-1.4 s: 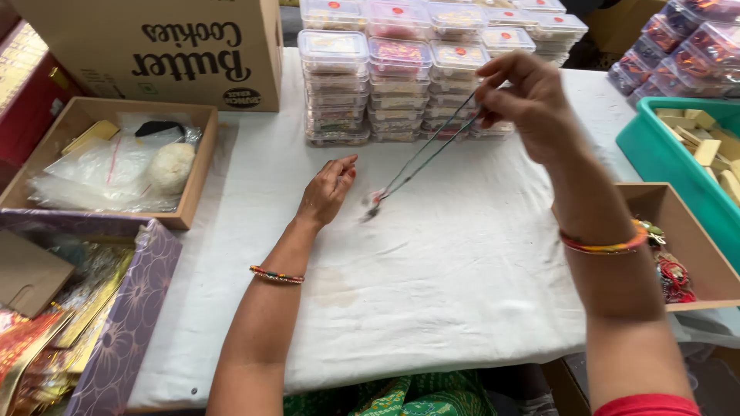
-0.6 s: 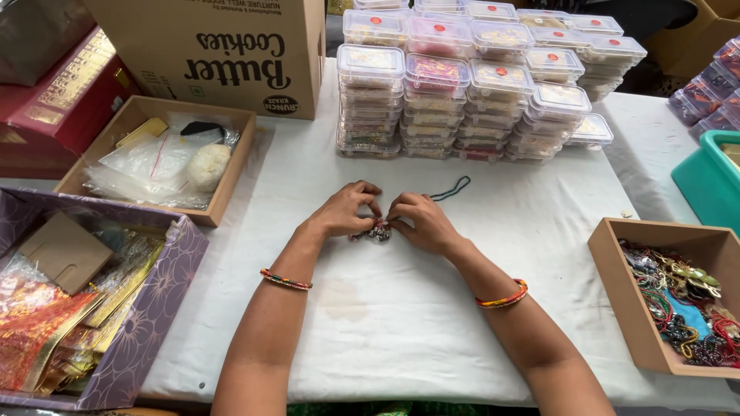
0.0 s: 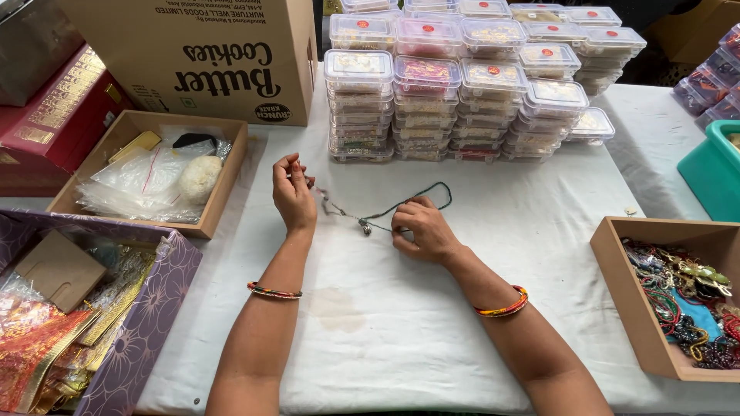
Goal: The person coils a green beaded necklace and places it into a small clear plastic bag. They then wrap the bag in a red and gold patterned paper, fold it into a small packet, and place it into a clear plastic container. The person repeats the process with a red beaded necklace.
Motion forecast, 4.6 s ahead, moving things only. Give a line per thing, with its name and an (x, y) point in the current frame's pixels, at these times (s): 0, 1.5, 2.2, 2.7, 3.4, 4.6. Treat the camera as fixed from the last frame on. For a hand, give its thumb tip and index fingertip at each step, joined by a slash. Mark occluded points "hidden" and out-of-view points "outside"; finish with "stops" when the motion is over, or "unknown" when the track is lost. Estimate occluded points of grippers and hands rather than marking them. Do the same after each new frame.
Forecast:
green beaded necklace: (414, 199) (393, 223) (395, 217) (386, 224) (386, 203) (391, 203)
small beaded chain with metal pendant: (349, 216) (385, 186) (681, 216) hidden hidden hidden
left hand: (296, 163)/(299, 157) (375, 186)/(377, 180) (369, 214)/(357, 202) (370, 211)/(366, 205) (360, 190)/(364, 180) (367, 197)/(366, 195)
right hand: (399, 234)/(402, 234) (373, 226)/(386, 178) (717, 205)/outside (395, 204)/(388, 180) (423, 190)/(422, 181) (376, 200)/(378, 205)

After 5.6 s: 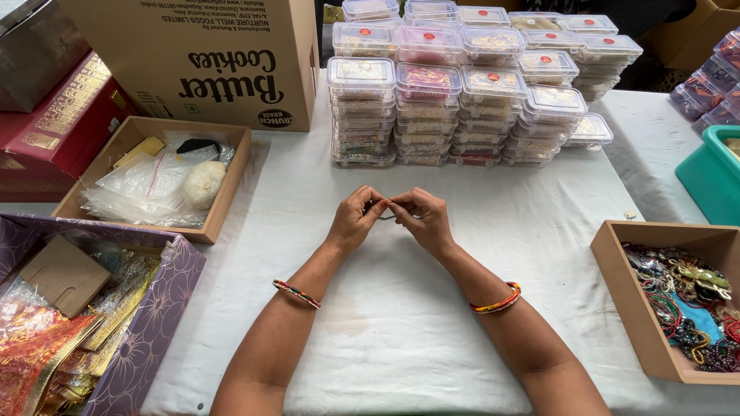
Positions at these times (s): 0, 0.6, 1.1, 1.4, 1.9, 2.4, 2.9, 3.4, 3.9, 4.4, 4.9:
green beaded necklace: (390, 213) (396, 206) (419, 197) (424, 199) (424, 199) (424, 199) (424, 199) (424, 199) (424, 199) (424, 199) (452, 205)
left hand: (389, 202)/(383, 207) (296, 164)/(296, 169) (315, 189)/(309, 177) (387, 208)/(381, 175) (357, 202)/(340, 176) (356, 203)/(337, 176) (356, 203)/(340, 177) (357, 204)/(340, 178) (356, 208)/(350, 181) (357, 206)/(351, 177) (351, 196)/(349, 193)
right hand: (391, 206)/(392, 204) (498, 161)/(502, 158) (538, 189)/(546, 186) (412, 201)/(424, 166) (479, 190)/(503, 172) (425, 198)/(447, 160) (470, 213)/(487, 183) (504, 196)/(533, 176) (375, 220)/(386, 183) (499, 192)/(527, 176) (377, 207)/(380, 187)

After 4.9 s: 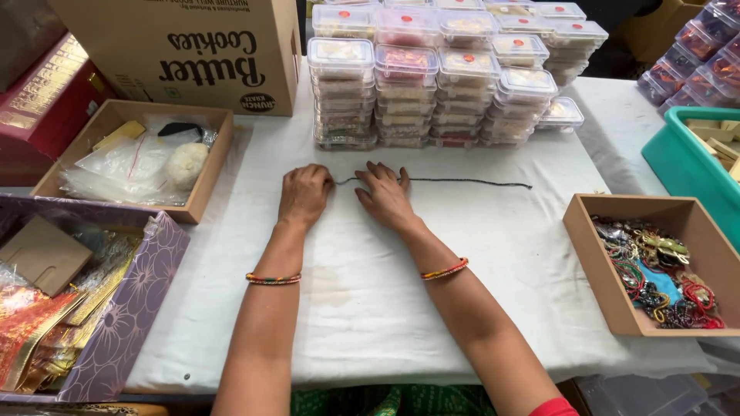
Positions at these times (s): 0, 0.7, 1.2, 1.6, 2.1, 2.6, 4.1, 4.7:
green beaded necklace: (423, 179) (416, 189) (410, 207) (412, 212) (415, 211) (414, 207) (361, 187) (358, 192)
left hand: (331, 180)/(329, 177) (351, 175)/(358, 174) (345, 174)/(343, 156) (346, 175)/(352, 168) (348, 178)/(355, 182) (354, 178)/(362, 186) (355, 178)/(363, 176) (351, 184)/(359, 189)
right hand: (357, 192)/(359, 173) (359, 181)/(362, 179) (349, 195)/(354, 193) (349, 198)/(351, 193) (361, 182)/(361, 175) (367, 172)/(369, 177) (365, 180)/(366, 176) (363, 187)/(368, 185)

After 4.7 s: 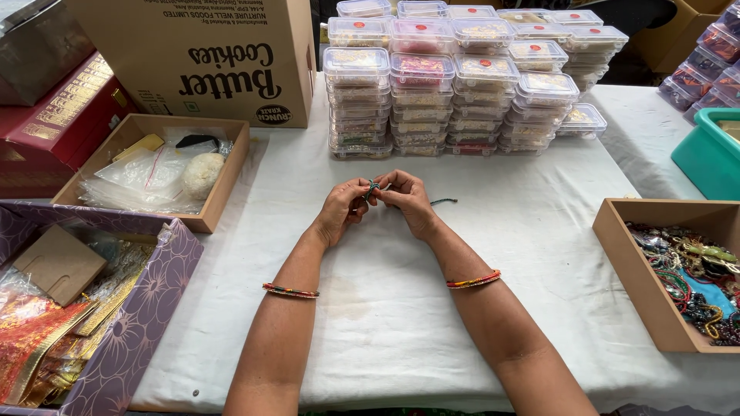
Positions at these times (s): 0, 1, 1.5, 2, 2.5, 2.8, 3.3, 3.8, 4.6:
green beaded necklace: (373, 188) (370, 192) (381, 194) (385, 190) (388, 183) (384, 182) (384, 190) (361, 187) (383, 196)
left hand: (365, 186)/(374, 192) (358, 176)/(364, 176) (379, 194)/(381, 192) (376, 191)/(371, 193) (378, 194)/(374, 191) (370, 188)/(359, 184) (369, 183)/(375, 191) (350, 170)/(357, 168) (374, 194)/(381, 196)
right hand: (378, 190)/(383, 188) (374, 191)/(375, 188) (374, 197)/(369, 180) (393, 183)/(388, 179) (403, 169)/(402, 168) (398, 171)/(397, 167) (384, 189)/(383, 166) (360, 206)/(368, 200) (378, 182)/(389, 184)

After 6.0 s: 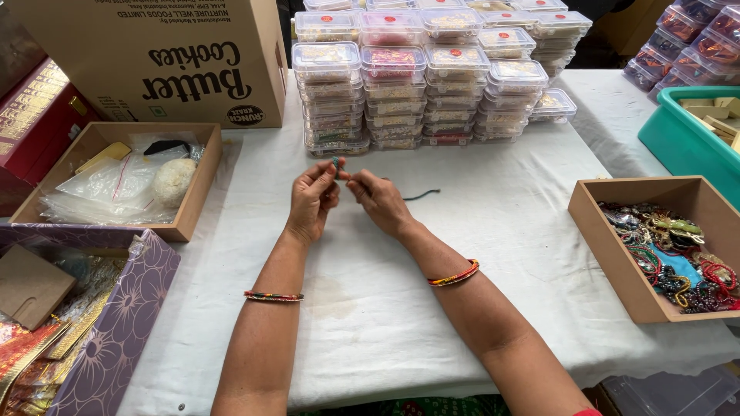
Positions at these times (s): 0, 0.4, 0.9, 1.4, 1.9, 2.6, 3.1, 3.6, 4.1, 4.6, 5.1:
green beaded necklace: (339, 169) (343, 170) (340, 167) (334, 163) (351, 177) (343, 170) (345, 175) (346, 186) (349, 186) (353, 188) (348, 184)
left hand: (335, 169)/(345, 167) (340, 174)/(344, 162) (334, 169)/(347, 164) (334, 171)/(337, 161) (344, 177)/(356, 177) (347, 177)/(349, 172) (342, 181)/(347, 176) (334, 184)/(345, 187) (337, 184)/(348, 187) (340, 185)/(345, 186) (346, 186)/(347, 180)
right hand: (348, 186)/(353, 188) (346, 187)/(350, 180) (357, 177)/(361, 180) (345, 195)/(342, 182) (368, 170)/(367, 165) (353, 192)/(349, 178) (349, 191)/(345, 188) (342, 194)/(340, 176) (342, 193)/(341, 179) (348, 193)/(345, 185) (354, 180)/(358, 177)

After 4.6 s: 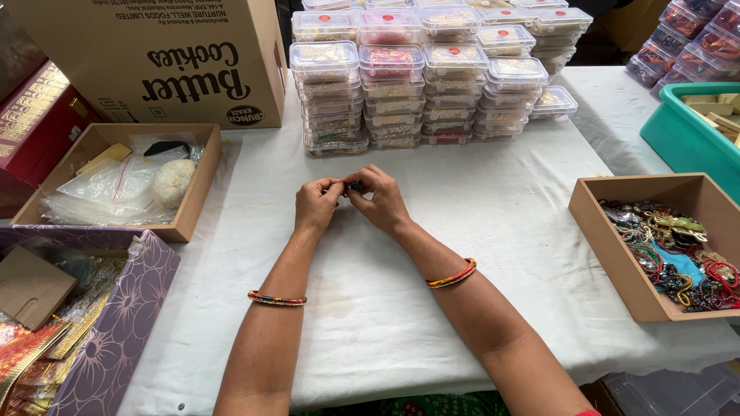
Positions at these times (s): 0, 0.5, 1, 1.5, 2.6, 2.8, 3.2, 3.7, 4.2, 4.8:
left hand: (341, 183)/(346, 184) (347, 184)/(348, 178) (353, 189)/(350, 182) (345, 181)/(343, 178) (349, 195)/(345, 190) (342, 191)/(339, 187) (347, 197)/(341, 190) (346, 189)/(343, 183) stops
right hand: (349, 191)/(346, 183) (355, 177)/(359, 175) (357, 181)/(360, 181) (352, 181)/(349, 174) (348, 183)/(352, 185) (347, 187)/(344, 183) (346, 187)/(347, 186) (352, 178)/(352, 180) (351, 183)/(346, 175) (353, 186)/(350, 178)

